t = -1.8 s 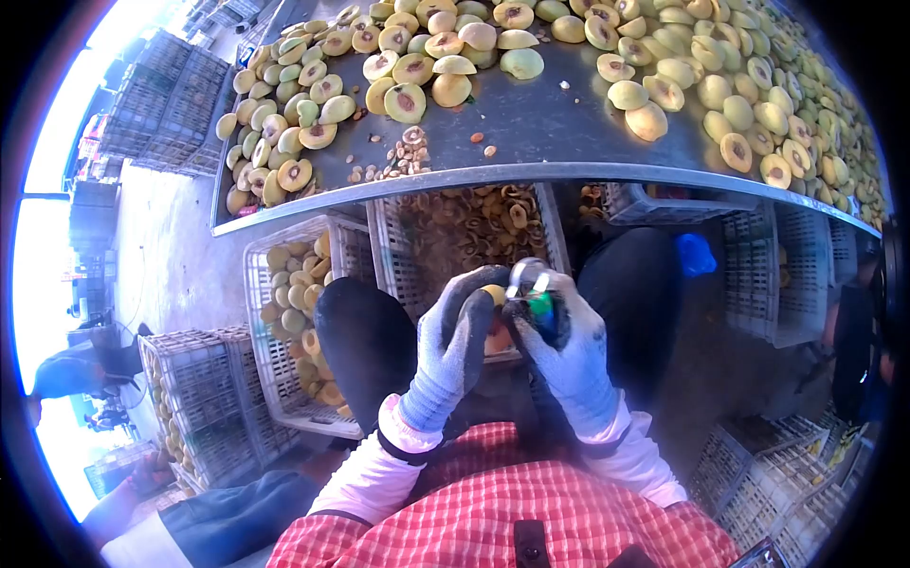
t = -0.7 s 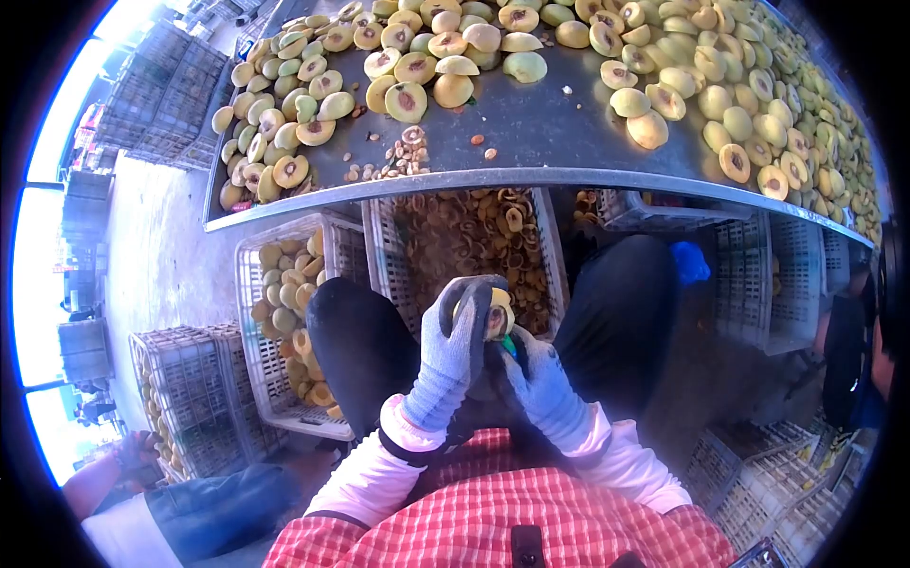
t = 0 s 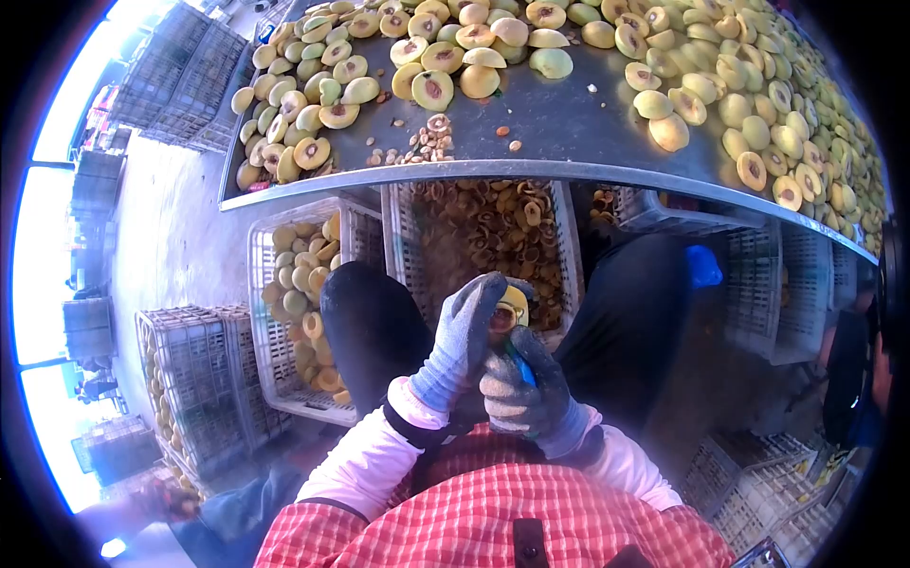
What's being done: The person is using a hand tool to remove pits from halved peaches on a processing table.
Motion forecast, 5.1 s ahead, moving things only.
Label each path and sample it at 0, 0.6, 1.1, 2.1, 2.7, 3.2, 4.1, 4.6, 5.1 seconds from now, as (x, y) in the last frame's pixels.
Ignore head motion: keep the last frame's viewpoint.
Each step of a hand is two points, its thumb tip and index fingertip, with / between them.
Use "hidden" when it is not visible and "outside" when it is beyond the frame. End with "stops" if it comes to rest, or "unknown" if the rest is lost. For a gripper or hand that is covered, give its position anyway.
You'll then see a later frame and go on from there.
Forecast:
pitting tool with green-blue handle: (515, 352) (503, 347) (501, 320) (574, 262) (526, 320) (532, 350) (503, 298) (571, 267) (538, 321)
yellow peach half with blush: (506, 311) (467, 325) hidden hidden hidden hidden hidden hidden hidden
orange-yellow peach half: (479, 81) (479, 81) (479, 81) (519, 152) (504, 284) (526, 300) hidden hidden hidden
greenish peach half: (432, 91) (432, 91) (432, 91) (432, 91) (432, 91) (432, 91) (429, 106) (547, 239) (534, 291)
left hand: (508, 296)/(519, 288) (429, 297)/(444, 296) (441, 90)/(409, 52) (533, 147)/(520, 122) (497, 265)/(503, 252) (528, 282)/(533, 269) (435, 126)/(421, 100) (536, 256)/(531, 226) (500, 267)/(512, 251)
right hand: (520, 333)/(509, 373) (508, 330)/(490, 375) (506, 304)/(486, 335) (557, 269)/(539, 267) (510, 329)/(521, 315) (547, 335)/(523, 375) (516, 301)/(489, 306) (546, 279)/(559, 259) (524, 333)/(534, 327)

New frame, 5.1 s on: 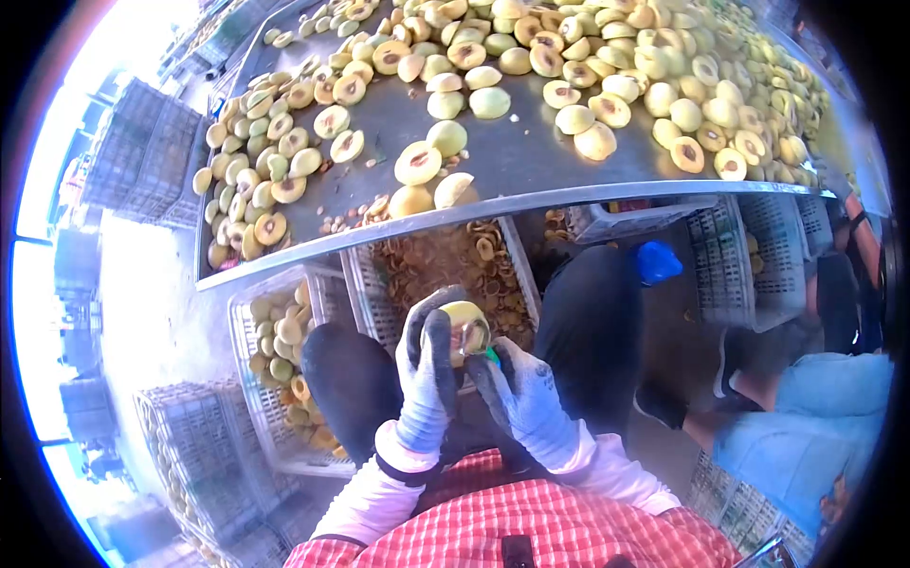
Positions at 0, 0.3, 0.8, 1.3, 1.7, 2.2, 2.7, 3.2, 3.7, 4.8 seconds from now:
pitting tool with green-blue handle: (489, 354) (500, 361) (491, 372) (471, 396) (453, 377) (471, 338) (486, 339) (484, 362) (488, 359) (502, 376)
greenish peach half: (464, 331) (483, 337) (492, 338) (454, 355) (280, 346) hidden hidden hidden hidden hidden
yellow peach half with red pit: (418, 162) (418, 162) (418, 162) (418, 162) (418, 162) (437, 150) (460, 312) (457, 333) (466, 336) (472, 343)
left hand: (440, 312)/(453, 294) (466, 326)/(463, 300) (487, 327)/(489, 303) (461, 346)/(470, 328) (277, 342)/(278, 327) (449, 165)/(430, 135) (450, 300)/(457, 286) (466, 323)/(459, 308) (475, 331)/(462, 309) (447, 341)/(450, 330)
right hand: (477, 367)/(487, 360) (487, 371)/(489, 357) (504, 371)/(486, 407) (474, 374)/(480, 414) (456, 378)/(452, 405) (476, 336)/(463, 358) (472, 350)/(482, 343) (469, 372)/(469, 366) (478, 373)/(469, 386) (509, 355)/(506, 399)

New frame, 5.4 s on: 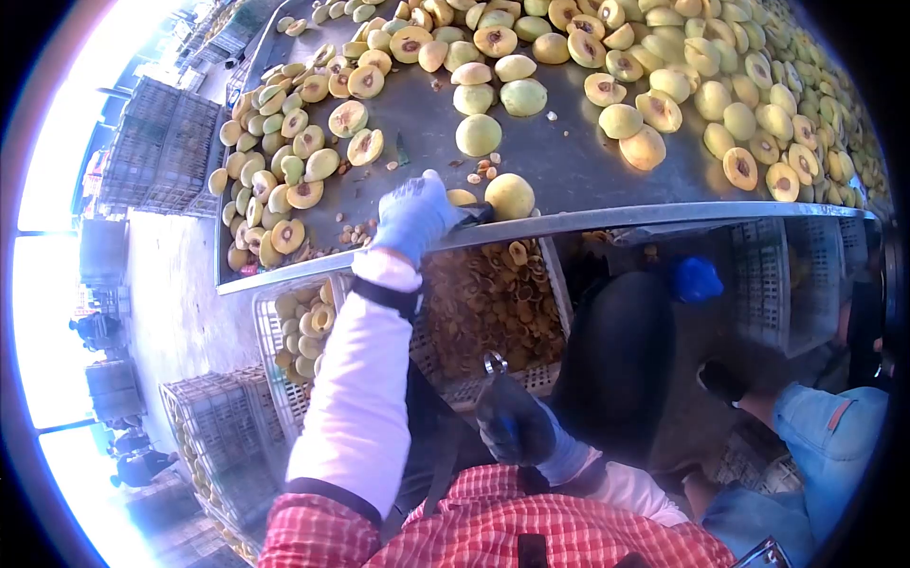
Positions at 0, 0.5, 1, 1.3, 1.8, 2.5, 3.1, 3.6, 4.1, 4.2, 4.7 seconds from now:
pitting tool with green-blue handle: (496, 372) (512, 378) (495, 407) (498, 408) (514, 412) (511, 369) (507, 380) (506, 396) (498, 417) (501, 412) (730, 91)
golden peach half: (458, 202) (493, 349) (475, 384) (486, 384) (432, 371) hidden hidden hidden hidden hidden hidden
pale yellow peach half: (509, 196) (509, 196) (509, 196) (509, 196) (509, 196) (529, 181) (487, 354) (501, 373) (293, 375) hidden hidden
left hand: (472, 211)/(433, 194) (477, 368)/(498, 314) (463, 383)/(476, 348) (483, 381)/(489, 350) (400, 367)/(419, 353) (548, 195)/(509, 167) (474, 353)/(484, 313) (500, 365)/(511, 341) (306, 382)/(288, 370) (283, 380)/(266, 371) (273, 161)/(261, 151)
right hand: (504, 380)/(487, 411) (497, 391)/(497, 378) (481, 420)/(484, 403) (485, 424)/(478, 434) (523, 393)/(518, 439) (518, 360)/(499, 382) (492, 393)/(495, 373) (511, 408)/(496, 436) (508, 397)/(491, 436) (513, 396)/(492, 429) (721, 103)/(732, 87)

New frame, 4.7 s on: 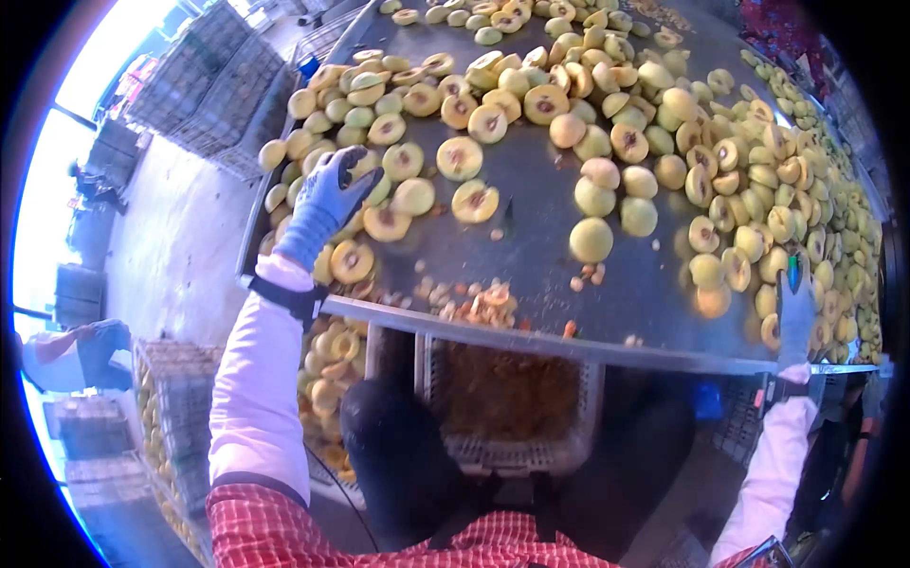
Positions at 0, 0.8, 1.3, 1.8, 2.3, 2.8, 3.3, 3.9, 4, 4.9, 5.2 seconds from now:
pitting tool with green-blue handle: (793, 270) (777, 228) (714, 151) (608, 190) (652, 370) (626, 478) (575, 465) (543, 484) (539, 487) (545, 509) (550, 507)
large yellow peach half: hidden hidden hidden (551, 294) (548, 346) (573, 426) (512, 432) (509, 435) (514, 441) (522, 452) (525, 450)
orange-tinted peach half: (711, 298) (714, 329) (691, 327) stops
left hand: (373, 177)/(358, 156) (390, 123)/(380, 118) (433, 128)/(423, 107) (529, 160)/(525, 155) (570, 404)/(589, 321) (561, 509)/(556, 452) (534, 469)/(535, 442) (514, 459)/(519, 443) (520, 476)/(524, 446) (526, 493)/(531, 469) (539, 484)/(538, 464)
right hand: (783, 279)/(796, 266) (765, 237)/(774, 223) (698, 164)/(706, 144) (616, 209)/(612, 171) (649, 378)/(635, 356) (600, 498)/(583, 472) (554, 475)/(573, 452) (533, 491)/(541, 484) (530, 495)/(543, 486) (534, 518)/(539, 507) (538, 516)/(538, 506)

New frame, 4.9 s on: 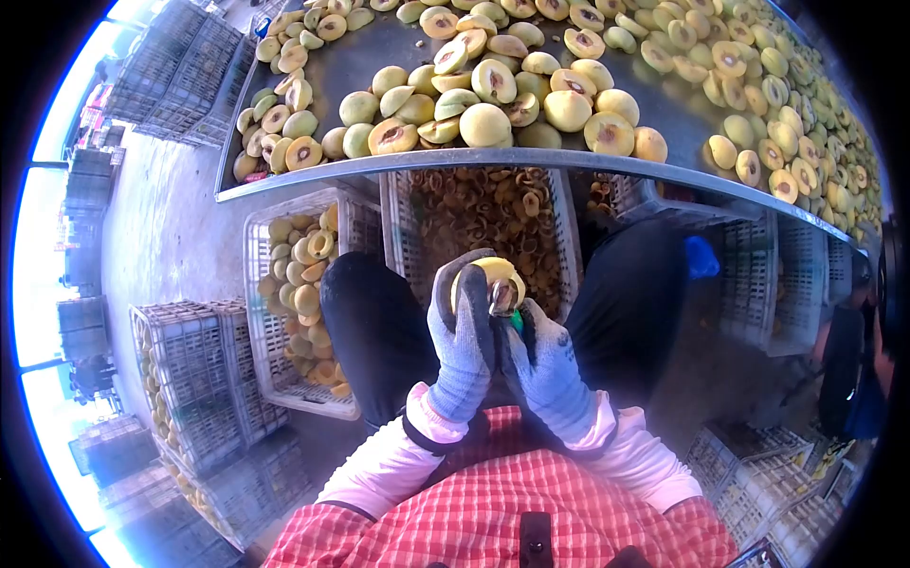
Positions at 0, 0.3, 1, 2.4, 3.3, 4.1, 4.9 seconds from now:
pitting tool with green-blue handle: (513, 317) (522, 320) (530, 319) (507, 329) (551, 254) (522, 307) (530, 311)
large yellow peach half: (492, 287) (497, 289) (505, 288) (293, 291) hidden hidden hidden
yellow peach half with red pit: (392, 138) (392, 138) (392, 138) (392, 138) (506, 258) (506, 278) (429, 286)
left hand: (474, 272)/(482, 258) (493, 270)/(493, 258) (503, 275)/(500, 258) (300, 285)/(289, 276) (510, 283)/(515, 210) (502, 264)/(502, 244) (406, 275)/(412, 270)
right hand: (501, 328)/(507, 319) (508, 330)/(508, 323) (516, 327)/(520, 314) (521, 313)/(490, 339) (528, 260)/(526, 253) (508, 316)/(512, 308) (541, 297)/(518, 327)

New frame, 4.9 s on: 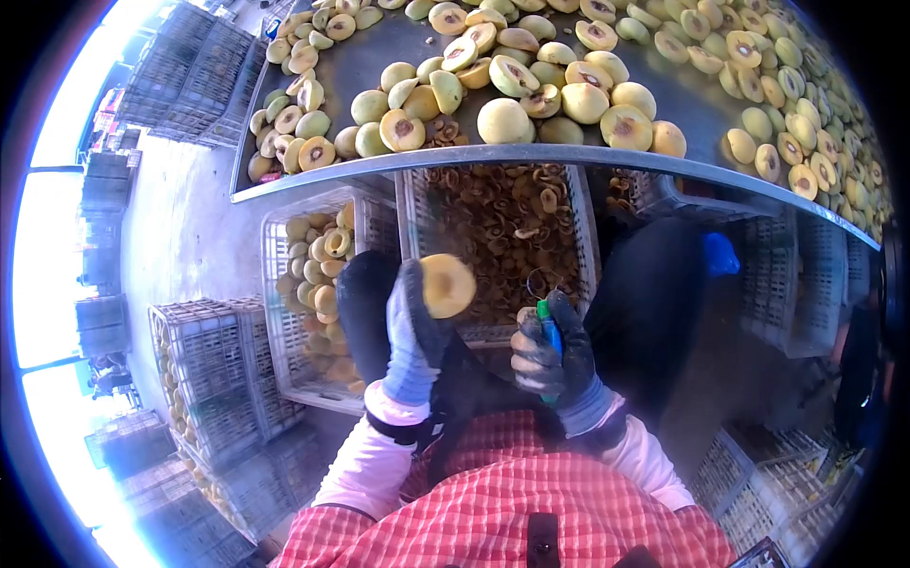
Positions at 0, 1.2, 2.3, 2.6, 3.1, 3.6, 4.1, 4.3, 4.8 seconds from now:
pitting tool with green-blue handle: (545, 312) (552, 266) (539, 336) (537, 341) (514, 305) (541, 271) (550, 278) (568, 277) (530, 310)
yellow peach half with round pit: (402, 131) (514, 250) (539, 298) (497, 288) hidden hidden hidden hidden hidden
yellow-green peach half: (373, 139) (373, 139) (373, 139) (373, 139) (373, 139) (425, 134) (525, 247) (512, 282) (502, 277)
left hand: (418, 275)/(425, 270) (502, 233)/(506, 208) (538, 278)/(554, 268) (486, 276)/(499, 266) (368, 179)/(344, 159) (429, 144)/(420, 116) (519, 249)/(514, 222) (520, 264)/(514, 256) (495, 268)/(492, 254)
right hand: (555, 298)/(531, 329) (535, 275)/(533, 273) (552, 317)/(539, 363) (549, 324)/(525, 369) (519, 314)/(490, 305) (539, 282)/(522, 287) (537, 291)/(544, 279) (545, 292)/(552, 277) (520, 321)/(530, 315)

